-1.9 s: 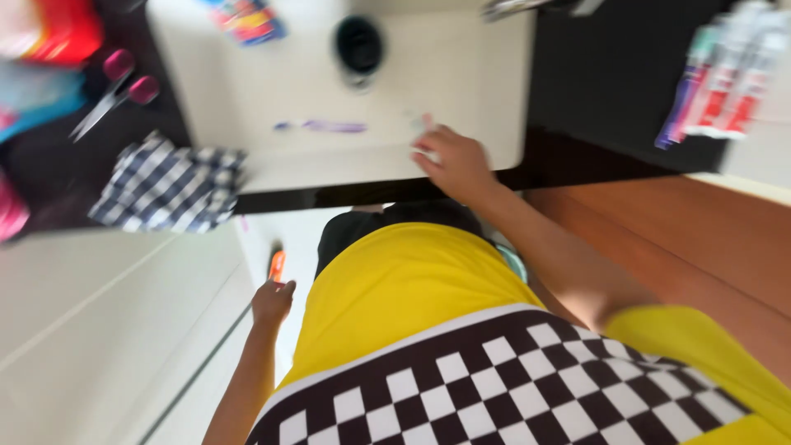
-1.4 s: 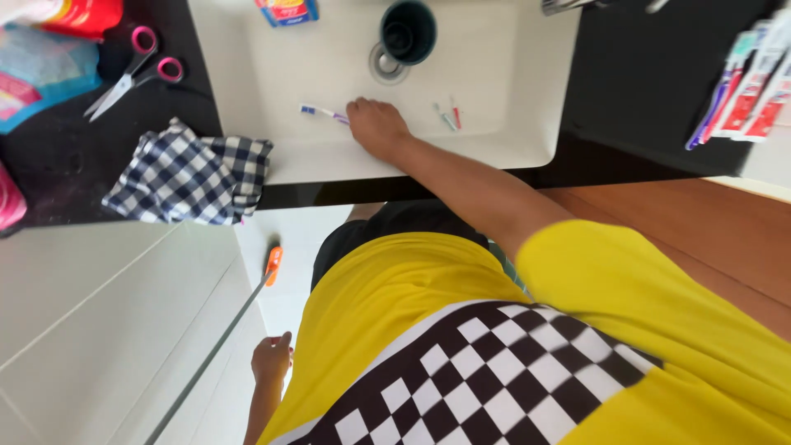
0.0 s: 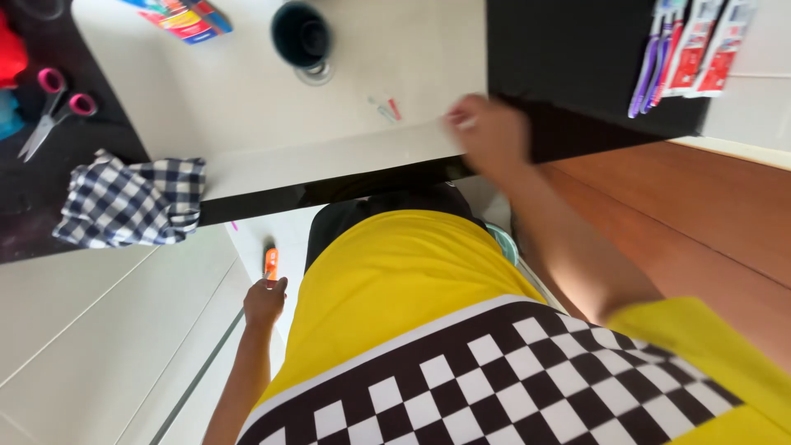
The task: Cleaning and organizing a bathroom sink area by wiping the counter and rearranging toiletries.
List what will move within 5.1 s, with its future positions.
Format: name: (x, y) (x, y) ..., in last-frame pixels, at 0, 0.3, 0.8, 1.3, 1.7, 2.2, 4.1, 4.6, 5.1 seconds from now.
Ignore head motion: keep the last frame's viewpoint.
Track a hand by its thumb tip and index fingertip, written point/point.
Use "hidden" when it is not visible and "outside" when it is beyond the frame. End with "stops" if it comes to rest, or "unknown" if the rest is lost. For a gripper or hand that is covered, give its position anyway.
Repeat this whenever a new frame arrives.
pair of small red and green brushes: (388, 109) (384, 104) (464, 76) (576, 36) outside outside stops
colorful blue toothbrush package: (183, 17) (183, 17) (183, 17) (183, 17) (183, 17) (183, 17) hidden hidden outside
left hand: (284, 279)/(275, 285) (266, 302)/(263, 311) (266, 308)/(264, 314) (291, 251)/(284, 260) (308, 260)/(302, 274) (297, 275)/(294, 284) (323, 246)/(320, 258) (327, 254)/(319, 263) (298, 257)/(295, 264)
right hand: (455, 112)/(465, 107) (384, 118)/(404, 107) (399, 117)/(404, 115) (567, 60)/(578, 61) outside (386, 72)/(395, 22) unknown

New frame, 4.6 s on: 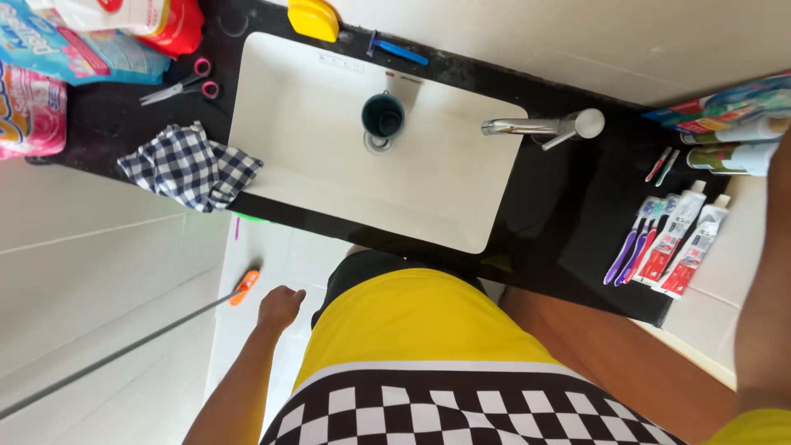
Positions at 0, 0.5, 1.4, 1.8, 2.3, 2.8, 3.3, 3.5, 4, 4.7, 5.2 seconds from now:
colorful blue toothbrush package: hidden (722, 121) (698, 129) stops
blue razor: (398, 51) (398, 51) (398, 51) (390, 45) (428, 118) (608, 249) (597, 258) stops
yellow soap case: (314, 19) (314, 19) (314, 19) (314, 19) (300, 23) (575, 240) (576, 231) stops
dark teal mug: (383, 116) (383, 116) (383, 116) (383, 116) (383, 116) (383, 116) (383, 116) (383, 116) (382, 139) (651, 182) (656, 184)
checkered cloth: (190, 168) (190, 168) (190, 168) (190, 168) (190, 168) (190, 168) (190, 168) (190, 168) (182, 165) (388, 156) (456, 160)
left hand: (303, 292)/(292, 297) (277, 283)/(271, 288) (283, 278)/(275, 279) (292, 75)/(268, 20) (289, 39)/(278, 4) (561, 246)/(577, 224) (504, 244)/(504, 210) (322, 197)/(292, 172) (219, 191)/(204, 180) (368, 148)/(374, 135) (453, 137)/(453, 146)

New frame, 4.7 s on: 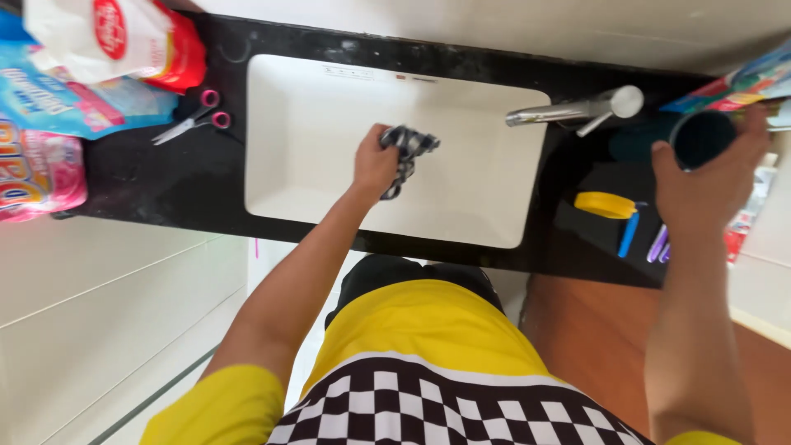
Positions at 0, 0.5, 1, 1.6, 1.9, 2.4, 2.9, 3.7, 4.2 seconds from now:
checkered cloth: (405, 151) (473, 146) (485, 140) (488, 139) (481, 143) (482, 155) (449, 142) (447, 144) (456, 58)
left hand: (387, 146)/(392, 132) (468, 123)/(469, 133) (485, 111)/(487, 123) (485, 105)/(499, 120) (483, 112)/(465, 112) (487, 120)/(488, 149) (446, 121)/(450, 120) (433, 130)/(431, 143) (246, 225)/(231, 207)
right hand: (663, 162)/(751, 119) (569, 171)/(597, 120) (566, 156)/(598, 122) (526, 132)/(510, 135) (493, 110)/(492, 109) (497, 115)/(487, 131) (639, 123)/(603, 115) (436, 132)/(419, 143) (447, 70)/(453, 56)

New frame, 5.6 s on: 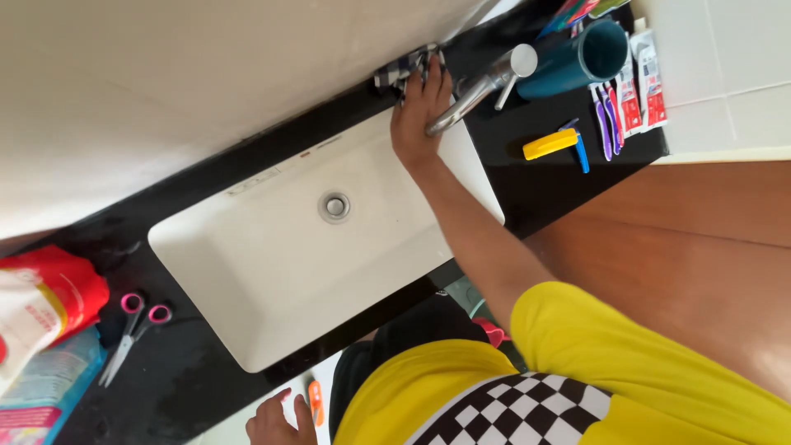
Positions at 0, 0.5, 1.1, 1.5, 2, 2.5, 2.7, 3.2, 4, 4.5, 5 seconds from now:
checkered cloth: (410, 69) (411, 65) (103, 251) (233, 275) (353, 297) (434, 246) (530, 206) (461, 240) (188, 409) (212, 398) (212, 398)
white and red soap refill pouch: (43, 303) (43, 303) (43, 303) (43, 303) (43, 303) (43, 303) (43, 303) (43, 303) (43, 303) outside (132, 259)
left hand: (298, 401)/(286, 394) (296, 425)/(281, 415) outside outside outside outside outside outside outside outside outside
right hand: (405, 103)/(416, 71) (416, 110)/(427, 75) (150, 240)/(140, 226) unknown

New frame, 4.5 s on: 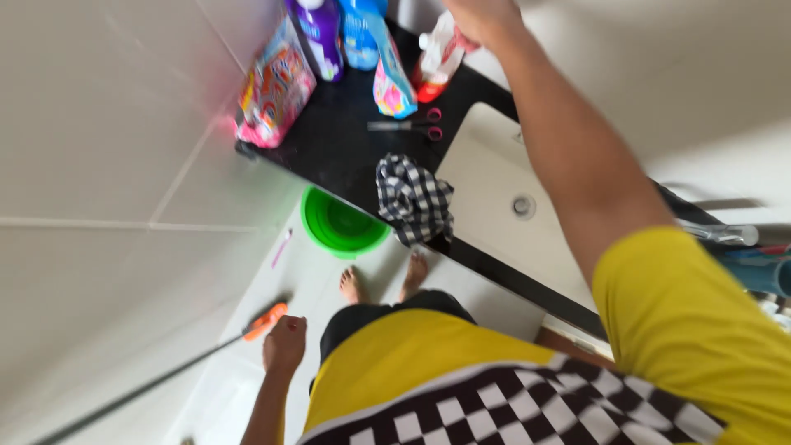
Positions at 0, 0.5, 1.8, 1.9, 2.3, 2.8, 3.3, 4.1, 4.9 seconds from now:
white and red soap refill pouch: (442, 54) (529, 110) (542, 225) stops
light blue refill pouch: (392, 82) (392, 82) (408, 83) (431, 91) (512, 163) (515, 183) (508, 193) stops
pink Daia detergent bag: (274, 89) (274, 89) (274, 89) (274, 89) (274, 89) (286, 92) (483, 155) (689, 256) (616, 253)
left hand: (303, 320)/(297, 324) (326, 346)/(318, 353) (289, 352)/(286, 360) (283, 324)/(279, 327) (258, 122)/(220, 95) (259, 87)/(250, 97) (442, 150)/(452, 136) (445, 89)/(428, 97) (303, 8)/outside
right hand: outside/(464, 39) (581, 75)/(578, 96) (446, 61)/(453, 65) (479, 64)/(487, 67) (543, 152)/(549, 155) (531, 184)/(549, 182) (545, 173)/(601, 97) (729, 259)/(722, 266) (628, 269)/(645, 265)

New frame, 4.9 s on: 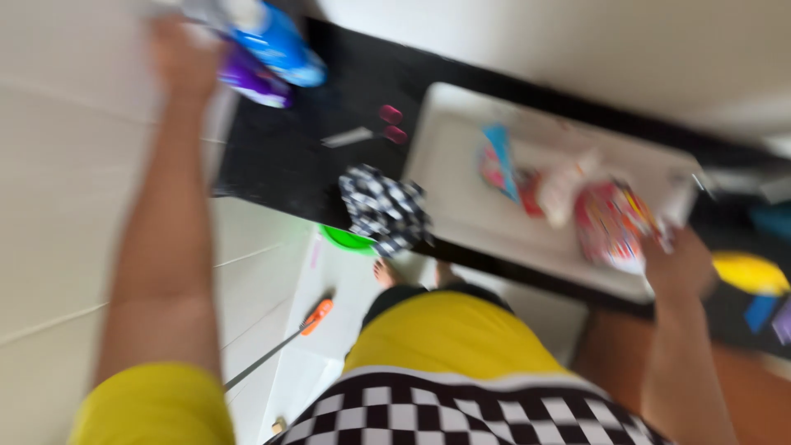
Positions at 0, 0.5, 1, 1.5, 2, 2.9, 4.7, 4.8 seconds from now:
pink Daia detergent bag: (615, 225) (351, 289) stops
purple bottle with white cap: (250, 74) (223, 80) (207, 98) (208, 113) (293, 99) (351, 74) (568, 290) (570, 287)
blue bottle with white cap: (279, 44) (279, 44) (249, 61) (326, 60) (423, 120) (414, 149) stops
white spray bottle: hidden (184, 34) (184, 34) (184, 34) hidden hidden hidden (281, 113)
left hand: (219, 44)/(178, 14) (225, 83)/(177, 52) (214, 93)/(178, 80) (170, 111)/(168, 109) (251, 94)/(235, 98) (330, 72)/(314, 79) unknown
right hand: (643, 236)/(667, 228) (410, 129)/(438, 55) (218, 52)/(222, 11) (338, 42)/(347, 15) (452, 107)/(459, 84) (325, 86)/(342, 63) (566, 315)/(596, 278) (568, 311)/(596, 274)

